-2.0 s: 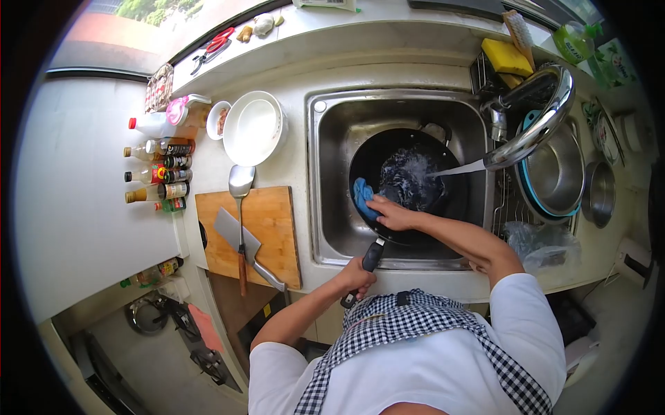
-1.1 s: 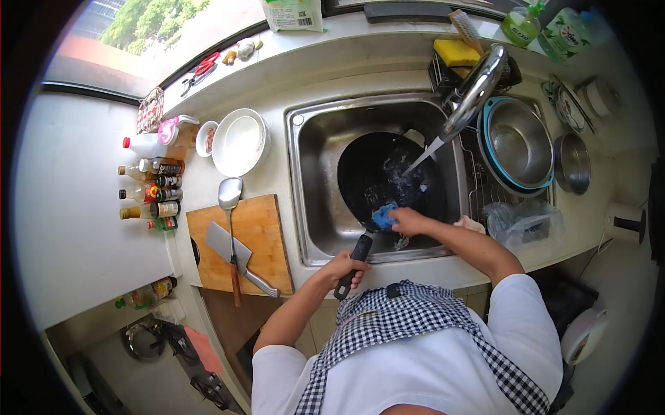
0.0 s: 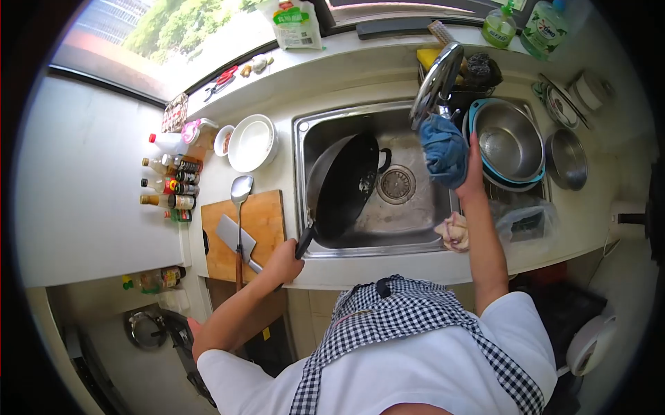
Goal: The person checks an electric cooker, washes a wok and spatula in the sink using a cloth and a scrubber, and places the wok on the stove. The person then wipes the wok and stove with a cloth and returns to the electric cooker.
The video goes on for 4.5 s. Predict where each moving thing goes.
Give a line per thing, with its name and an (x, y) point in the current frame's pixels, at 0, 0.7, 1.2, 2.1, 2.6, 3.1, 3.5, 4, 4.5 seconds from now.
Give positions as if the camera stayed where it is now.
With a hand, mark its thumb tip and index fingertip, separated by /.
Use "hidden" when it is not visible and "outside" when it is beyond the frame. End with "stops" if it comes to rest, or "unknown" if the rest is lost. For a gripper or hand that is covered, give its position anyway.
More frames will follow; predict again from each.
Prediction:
black wok: (344, 187) (355, 192) (357, 194) (351, 202) (351, 203) (330, 206) (350, 228) (366, 238) (368, 252)
blue cloth: (444, 150) (423, 179) (418, 198) (429, 178) (428, 195) (428, 189) (460, 189) (395, 204) (363, 138)
left hand: (301, 260)/(295, 253) (306, 267)/(299, 261) (307, 269)/(301, 259) (310, 273)/(304, 264) (311, 276)/(307, 267) (320, 291)/(312, 285) (336, 336)/(333, 327) (363, 337)/(357, 328) (360, 370)/(357, 353)
right hand: (472, 133)/(441, 129) (419, 163)/(421, 159) (428, 178)/(420, 185) (418, 179)/(421, 175) (418, 188)/(418, 199) (423, 187)/(426, 178) (461, 187)/(465, 165) (396, 216)/(404, 187) (368, 141)/(364, 147)

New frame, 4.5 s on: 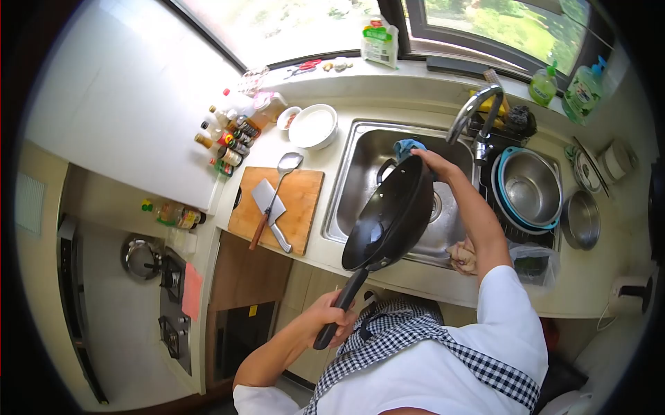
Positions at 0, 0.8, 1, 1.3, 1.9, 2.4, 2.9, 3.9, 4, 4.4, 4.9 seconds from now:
black wok: (390, 214) (225, 334) (189, 345) (164, 347) (154, 342) stops
blue cloth: (408, 148) (291, 247) (232, 297) (194, 313) (150, 321) (136, 341) (153, 338) (148, 359) (145, 356) (166, 337) (165, 357)
left hand: (346, 321)/(349, 308) outside/(238, 406) outside/(213, 407) (193, 384)/(189, 382) (166, 362)/(165, 362) (170, 372)/(169, 370) (166, 369)/(169, 369) (168, 369)/(169, 370) (168, 370)/(169, 370) (168, 370)/(169, 371) (170, 381)/(173, 381)
right hand: (412, 150)/(407, 157) (294, 219)/(285, 218) (231, 272)/(229, 272) (191, 293)/(195, 292) (151, 308)/(158, 310) (139, 335)/(138, 329) (163, 331)/(159, 333) (155, 354)/(157, 356) (151, 348)/(153, 351) (174, 331)/(170, 326) (177, 355)/(171, 352)

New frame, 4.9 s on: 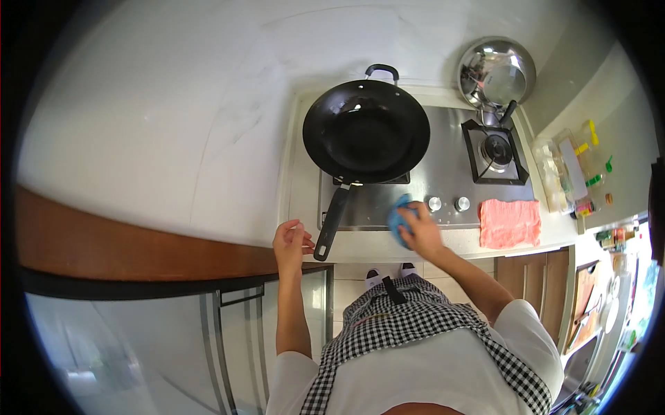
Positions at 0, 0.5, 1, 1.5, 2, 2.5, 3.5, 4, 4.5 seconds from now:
blue cloth: (401, 220) (409, 223) (422, 248) stops
left hand: (302, 225)/(299, 221) (311, 260)/(304, 252) (458, 339)/(462, 333) outside outside outside outside outside outside
right hand: (401, 229)/(399, 211) (416, 237)/(418, 217) (457, 391)/(467, 384) outside outside unknown

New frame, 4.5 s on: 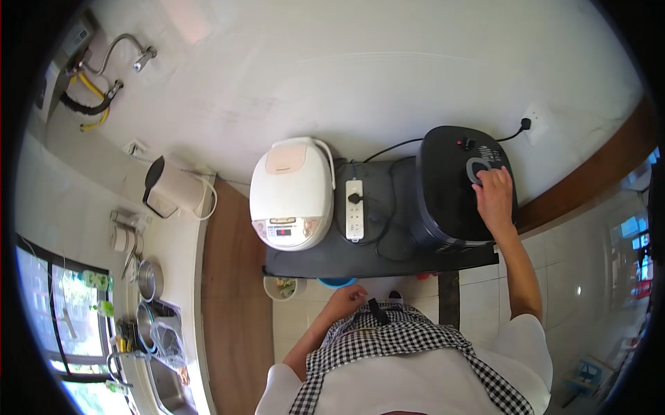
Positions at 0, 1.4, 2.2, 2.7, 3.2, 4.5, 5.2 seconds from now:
left hand: (363, 299)/(365, 295) (357, 295)/(357, 289) (361, 300)/(358, 292) (361, 300)/(358, 291) (360, 299)/(359, 294) (366, 293)/(366, 286) (371, 291)/(370, 283)

